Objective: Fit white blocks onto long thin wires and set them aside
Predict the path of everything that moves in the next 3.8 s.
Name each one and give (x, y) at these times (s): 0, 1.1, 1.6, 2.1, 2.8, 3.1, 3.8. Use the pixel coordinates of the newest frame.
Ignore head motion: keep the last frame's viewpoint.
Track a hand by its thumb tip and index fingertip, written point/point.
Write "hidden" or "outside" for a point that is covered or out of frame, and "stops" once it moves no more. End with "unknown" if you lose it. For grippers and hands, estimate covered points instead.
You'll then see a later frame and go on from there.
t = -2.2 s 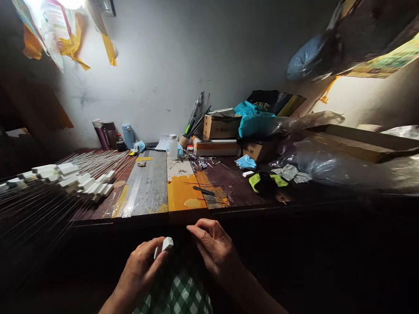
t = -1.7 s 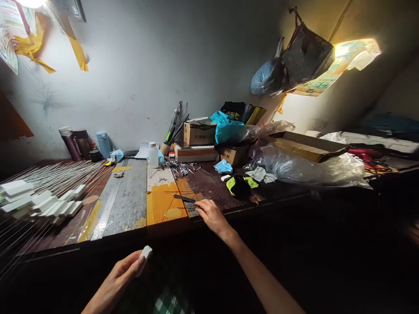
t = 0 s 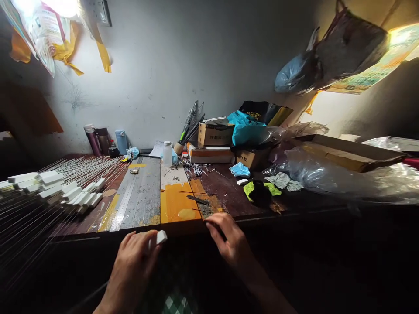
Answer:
white block on a long thin wire: (159, 238) (185, 305) hidden hidden hidden hidden hidden
left hand: (161, 247)/(160, 238) (136, 207)/(138, 202) (119, 207)/(125, 205) (121, 209)/(125, 204) (147, 213)/(157, 213) (148, 215)/(158, 215) (148, 216)/(158, 216)

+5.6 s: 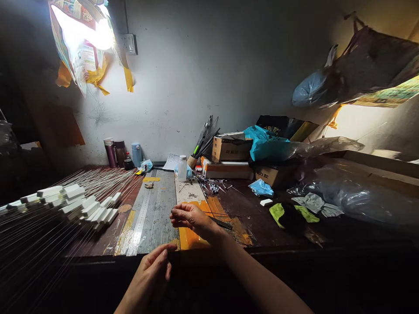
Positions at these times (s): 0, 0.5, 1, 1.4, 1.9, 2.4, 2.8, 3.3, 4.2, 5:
left hand: (169, 248)/(177, 246) (165, 241)/(172, 241) (167, 243)/(174, 242) (168, 242)/(173, 244) (168, 239)/(170, 239) (167, 240)/(169, 239) (166, 240)/(168, 239) (168, 238)/(170, 238) (189, 290)/(202, 280) outside/(243, 301)
right hand: (173, 211)/(173, 213) (172, 212)/(171, 214) (173, 214)/(172, 217) (174, 215)/(173, 217) (173, 214)/(173, 218) (172, 216)/(172, 219) (171, 217)/(171, 220) (170, 220)/(170, 223) (197, 206)/(197, 209) (220, 198)/(220, 200)

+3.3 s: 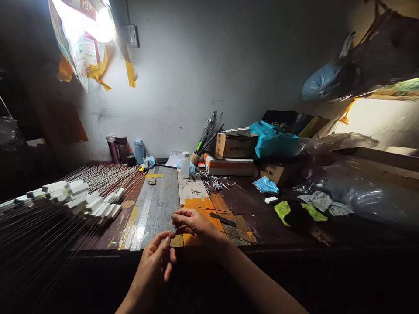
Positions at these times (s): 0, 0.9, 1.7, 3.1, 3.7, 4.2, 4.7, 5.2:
white block on a long thin wire: hidden outside outside hidden (251, 306) (224, 277) (162, 245) (157, 229)
flat dark metal blade: (223, 220) (223, 220) (223, 220) (223, 220) (223, 220) (222, 220) (220, 220) (215, 207)
left hand: (171, 235)/(173, 235) (193, 287)/(206, 276) outside/(247, 299) unknown
right hand: (173, 217)/(173, 220) (201, 203)/(201, 206) (225, 195)/(225, 197) (224, 168)/(219, 169) (227, 173)/(222, 175) (222, 211)/(216, 216) (224, 218)/(224, 216) (225, 218)/(222, 213)

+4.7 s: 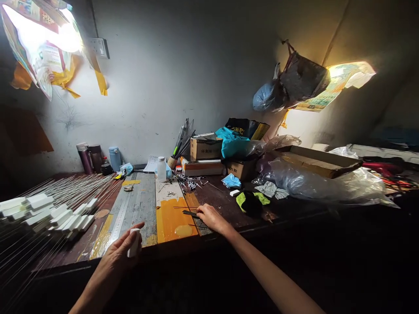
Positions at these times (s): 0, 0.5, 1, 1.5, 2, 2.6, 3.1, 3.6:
white block on a long thin wire: (134, 242) (128, 227) (145, 266) (146, 279) (152, 280) (150, 286) stops
flat dark metal blade: (192, 215) (183, 202) (169, 232) (162, 252) (170, 243) (163, 259) (159, 267) (156, 270)
left hand: (139, 228)/(142, 224) (132, 227)/(136, 220) (150, 269)/(154, 258) (151, 278)/(156, 267) (142, 295)/(142, 297) (141, 295)/(141, 307) (143, 298)/(142, 308) (142, 299)/(141, 308)
right hand: (194, 211)/(195, 210) (189, 209)/(188, 206) (180, 241)/(175, 240) (170, 259)/(167, 252) (176, 250)/(175, 252) (175, 269)/(170, 269) (173, 279)/(166, 277) (170, 282)/(161, 279)

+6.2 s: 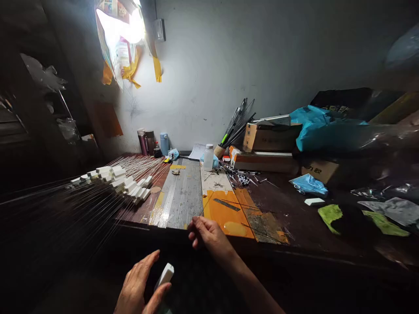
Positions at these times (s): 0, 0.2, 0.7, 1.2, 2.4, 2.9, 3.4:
white block on a long thin wire: (164, 278) (160, 264) (160, 240) (159, 237) outside outside hidden
left hand: (164, 286)/(160, 262) (163, 252)/(166, 252) (163, 228)/(162, 238) (162, 224)/(163, 236) outside outside outside
right hand: (193, 215)/(188, 230) (179, 207)/(177, 215) (167, 214)/(164, 207) (165, 215)/(163, 208) outside unknown

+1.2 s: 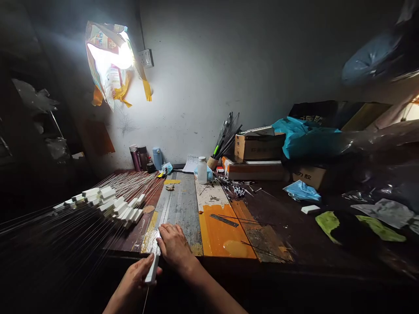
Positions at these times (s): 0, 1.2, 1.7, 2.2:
white block on a long thin wire: (152, 268) outside outside hidden
left hand: (155, 251)/(156, 265) outside outside outside
right hand: (159, 239)/(156, 231) outside unknown

